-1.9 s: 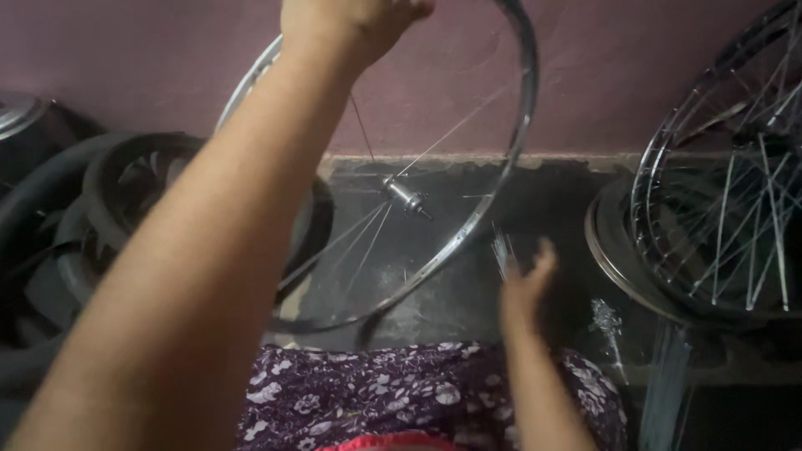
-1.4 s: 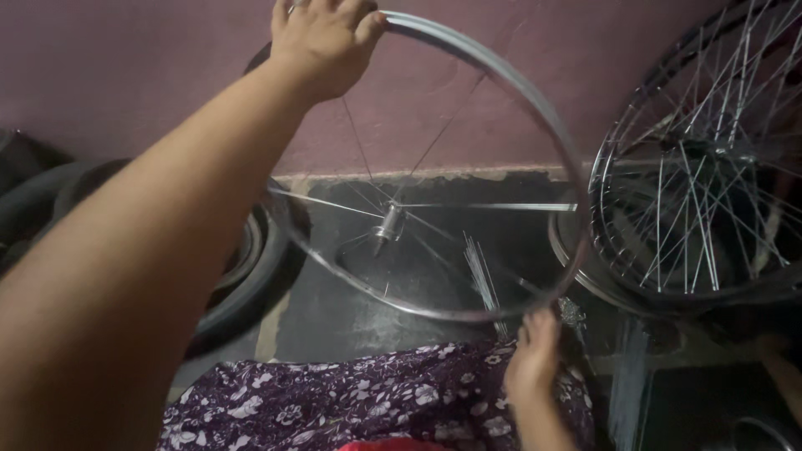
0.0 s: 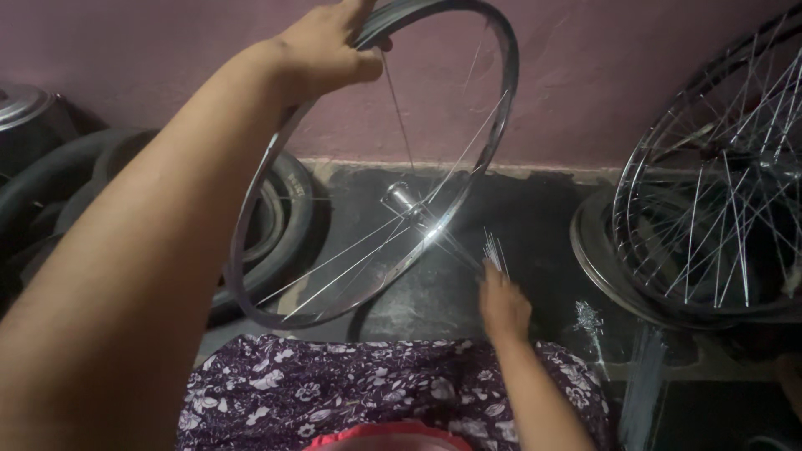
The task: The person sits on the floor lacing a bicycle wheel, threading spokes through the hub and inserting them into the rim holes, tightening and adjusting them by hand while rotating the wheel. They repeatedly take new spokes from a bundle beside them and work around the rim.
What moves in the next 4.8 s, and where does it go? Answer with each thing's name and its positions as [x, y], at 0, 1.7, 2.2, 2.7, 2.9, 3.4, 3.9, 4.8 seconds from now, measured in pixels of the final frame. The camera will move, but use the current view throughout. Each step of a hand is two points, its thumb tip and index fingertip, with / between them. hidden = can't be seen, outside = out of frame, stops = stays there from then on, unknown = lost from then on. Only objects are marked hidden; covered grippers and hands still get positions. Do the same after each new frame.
partly laced silver bicycle wheel: [391, 188] [391, 201] [383, 194] [376, 187] [373, 185] [377, 187] [381, 189] [390, 187]
left hand: [372, 64]/[377, 21] [380, 57]/[362, 52] unknown
right hand: [480, 280]/[487, 254] [490, 313]/[483, 281] [517, 319]/[513, 305] [459, 296]/[457, 276] [407, 269]/[407, 255] [368, 261]/[368, 253] [371, 253]/[382, 241] [363, 263]/[366, 251]

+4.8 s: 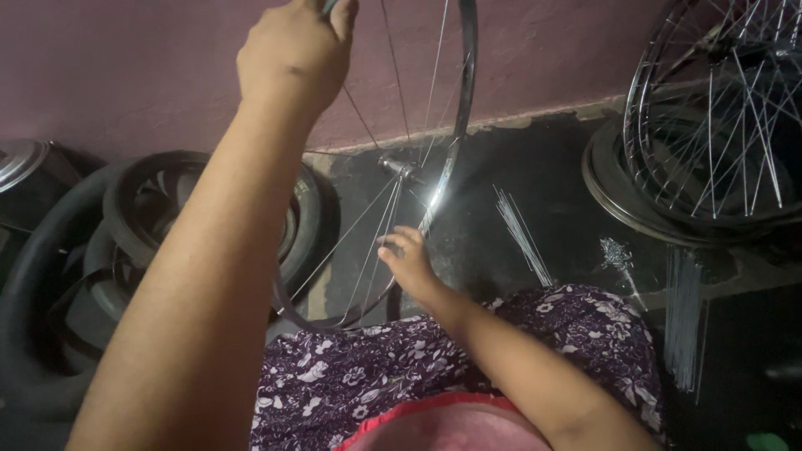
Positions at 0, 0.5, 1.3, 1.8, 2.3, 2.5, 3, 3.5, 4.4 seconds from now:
partly laced silver bicycle wheel: [388, 163] [392, 162] [402, 165] [411, 159] [393, 144] [389, 145] [383, 148] [388, 151] [364, 166]
left hand: [348, 2]/[325, 8] [356, 6]/outside [373, 6]/outside outside [377, 4]/outside [375, 21]/[350, 12] [358, 51]/[333, 39] [341, 122]/[310, 88] [332, 234]/[304, 177]
right hand: [378, 246]/[379, 233] [452, 247]/[448, 245] [500, 221]/[502, 197] [405, 250]/[402, 220] [407, 147]/[400, 123] [411, 113]/[404, 83] [389, 116]/[387, 99] [399, 134]/[415, 147] [379, 209]/[371, 205]

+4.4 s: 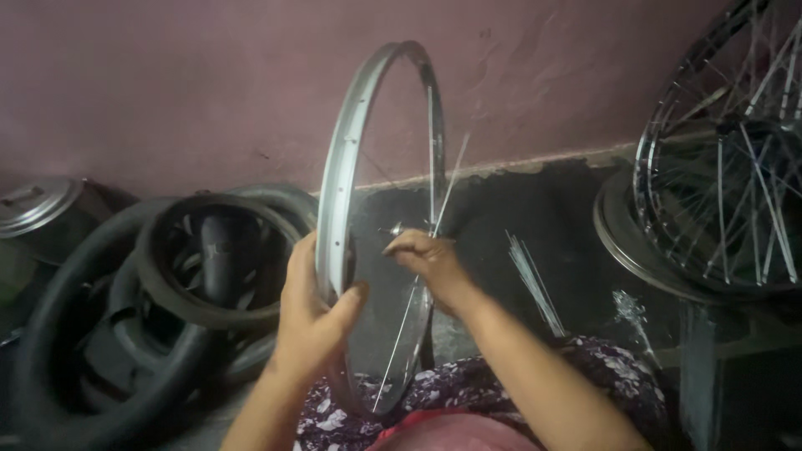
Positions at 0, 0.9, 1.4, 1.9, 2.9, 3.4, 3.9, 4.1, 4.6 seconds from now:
partly laced silver bicycle wheel: [386, 229] [395, 234] [387, 223] [383, 227] [430, 239] [436, 235] [436, 239] stops
left hand: [354, 295]/[330, 239] [330, 368]/[309, 295] [323, 314]/[308, 249] [311, 329]/[302, 263] [490, 320]/[490, 283] [483, 269]/[492, 274] [480, 275]/[491, 275] [482, 268]/[491, 266] [478, 259]/[486, 254]
right hand: [396, 259]/[389, 255] [514, 282]/[512, 276] [645, 327]/[648, 327] [639, 328]/[645, 331] [470, 438]/[472, 424] [485, 444]/[485, 429] [496, 446]/[498, 435] [552, 421]/[549, 413] [524, 278]/[521, 261]

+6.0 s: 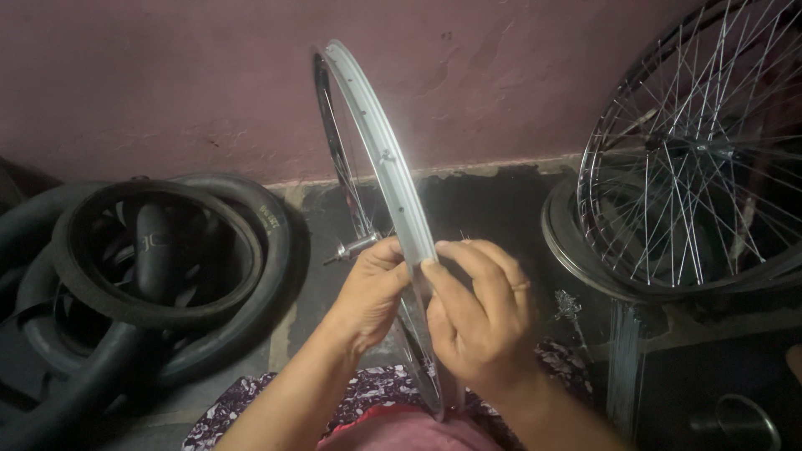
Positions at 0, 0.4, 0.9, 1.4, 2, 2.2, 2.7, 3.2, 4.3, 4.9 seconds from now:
partly laced silver bicycle wheel: [382, 238] [383, 235] [375, 238] [380, 237] [376, 238] [375, 238] [374, 237] [376, 236] [374, 236] [342, 226]
left hand: [416, 261]/[429, 246] [415, 259]/[436, 243] [415, 263]/[435, 245] [416, 266]/[429, 249] [417, 265]/[431, 253] [417, 260]/[437, 256] [417, 262]/[435, 258] [419, 256]/[440, 254] [415, 266]/[433, 255] [333, 298]/[319, 230]
right hand: [442, 282]/[430, 258] [444, 286]/[431, 250] [435, 310]/[427, 257] [434, 377]/[480, 317] [435, 378]/[477, 333] [436, 377]/[478, 332] [436, 376]/[475, 331] [437, 375]/[477, 328] [435, 377]/[473, 331] [355, 412]/[372, 328]

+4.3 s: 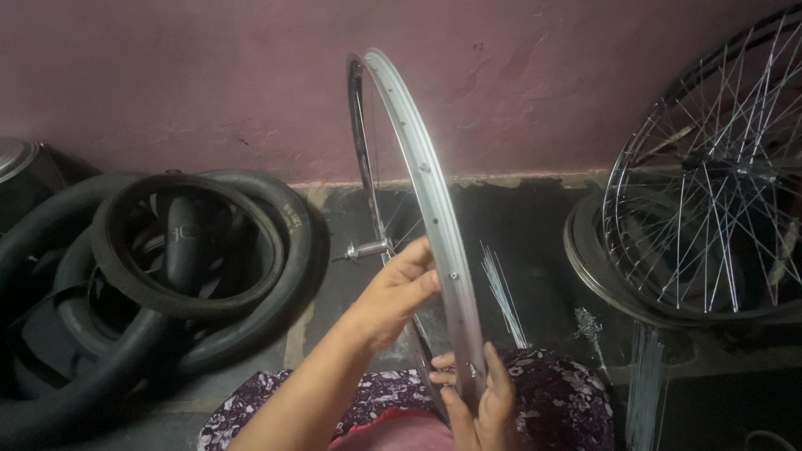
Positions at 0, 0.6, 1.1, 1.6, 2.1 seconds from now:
partly laced silver bicycle wheel: [399, 241] [370, 229] [371, 217] [372, 220] [369, 223]
left hand: [440, 274]/[458, 264] [358, 300]/[347, 232] [272, 260]/[290, 209] [281, 286]/[296, 220] [285, 294]/[299, 226]
right hand: [451, 387]/[493, 343] [370, 415]/[391, 332] [440, 249]/[444, 244] [424, 216]/[427, 201] [380, 291]/[381, 275]

